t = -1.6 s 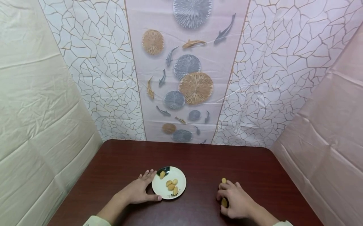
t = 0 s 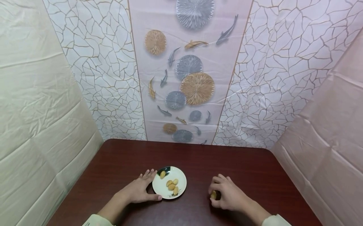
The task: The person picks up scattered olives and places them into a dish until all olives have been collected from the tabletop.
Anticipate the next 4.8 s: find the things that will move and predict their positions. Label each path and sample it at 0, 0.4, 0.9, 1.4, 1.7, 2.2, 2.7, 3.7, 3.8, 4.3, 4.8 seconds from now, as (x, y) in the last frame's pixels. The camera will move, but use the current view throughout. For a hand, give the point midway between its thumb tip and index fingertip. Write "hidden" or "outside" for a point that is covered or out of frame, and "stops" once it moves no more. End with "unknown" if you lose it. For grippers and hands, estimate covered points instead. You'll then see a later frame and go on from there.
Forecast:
yellow-green olive: (213, 195) (208, 193) (202, 190) (197, 189) (193, 188) (190, 188) (186, 186) (183, 186) (182, 186) (182, 185) (179, 183)
right hand: (214, 196) (209, 194) (203, 192) (198, 190) (195, 189) (191, 189) (186, 185) stops

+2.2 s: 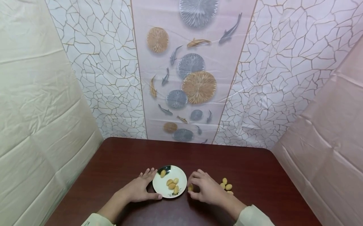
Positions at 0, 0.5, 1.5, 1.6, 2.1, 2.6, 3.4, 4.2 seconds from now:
yellow-green olive: (191, 188) (186, 185) (183, 185) (183, 185) (183, 184) (180, 183) stops
right hand: (192, 189) (187, 184) (184, 184) (183, 184) (183, 183) (185, 182) (193, 186) (206, 187)

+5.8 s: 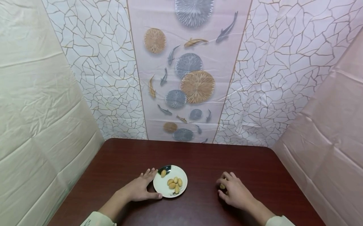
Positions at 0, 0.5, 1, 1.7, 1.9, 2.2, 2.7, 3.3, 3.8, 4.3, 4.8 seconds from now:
yellow-green olive: (222, 186) (222, 186) (222, 186) (217, 183) (213, 184) (208, 183) (202, 183) (193, 183) (188, 182) (185, 181) (185, 180)
right hand: (220, 186) (222, 187) (222, 187) (217, 184) (213, 184) (209, 183) (203, 184) (194, 184) (189, 182) (186, 180) (186, 178)

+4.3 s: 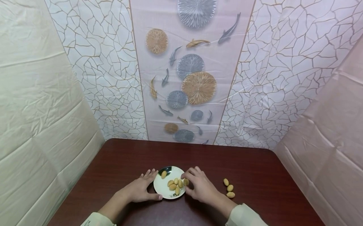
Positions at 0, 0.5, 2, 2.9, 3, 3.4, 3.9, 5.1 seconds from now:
right hand: (187, 182) (187, 179) (201, 183) (216, 192) (217, 194) (221, 196) (224, 200) (229, 197)

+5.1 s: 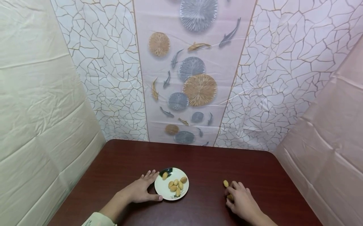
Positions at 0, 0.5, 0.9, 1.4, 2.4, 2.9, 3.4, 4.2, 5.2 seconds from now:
yellow-green olive: (230, 197) (225, 197) (218, 194) (202, 190) (175, 184) (168, 186) (167, 185) stops
right hand: (229, 198) (223, 196) (216, 192) (201, 189) (175, 185) (168, 188) (165, 190) (173, 190) (198, 188)

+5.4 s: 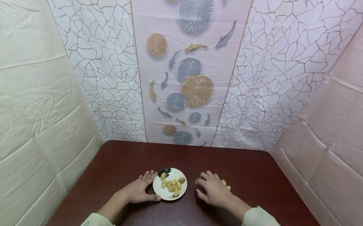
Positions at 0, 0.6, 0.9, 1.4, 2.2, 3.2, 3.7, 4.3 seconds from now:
yellow-green olive: (224, 182) hidden hidden hidden (222, 182) (221, 184) (214, 180) (202, 178)
right hand: (199, 186) (207, 186) (211, 186) (219, 185) (224, 182) (223, 182) (215, 180) (203, 178)

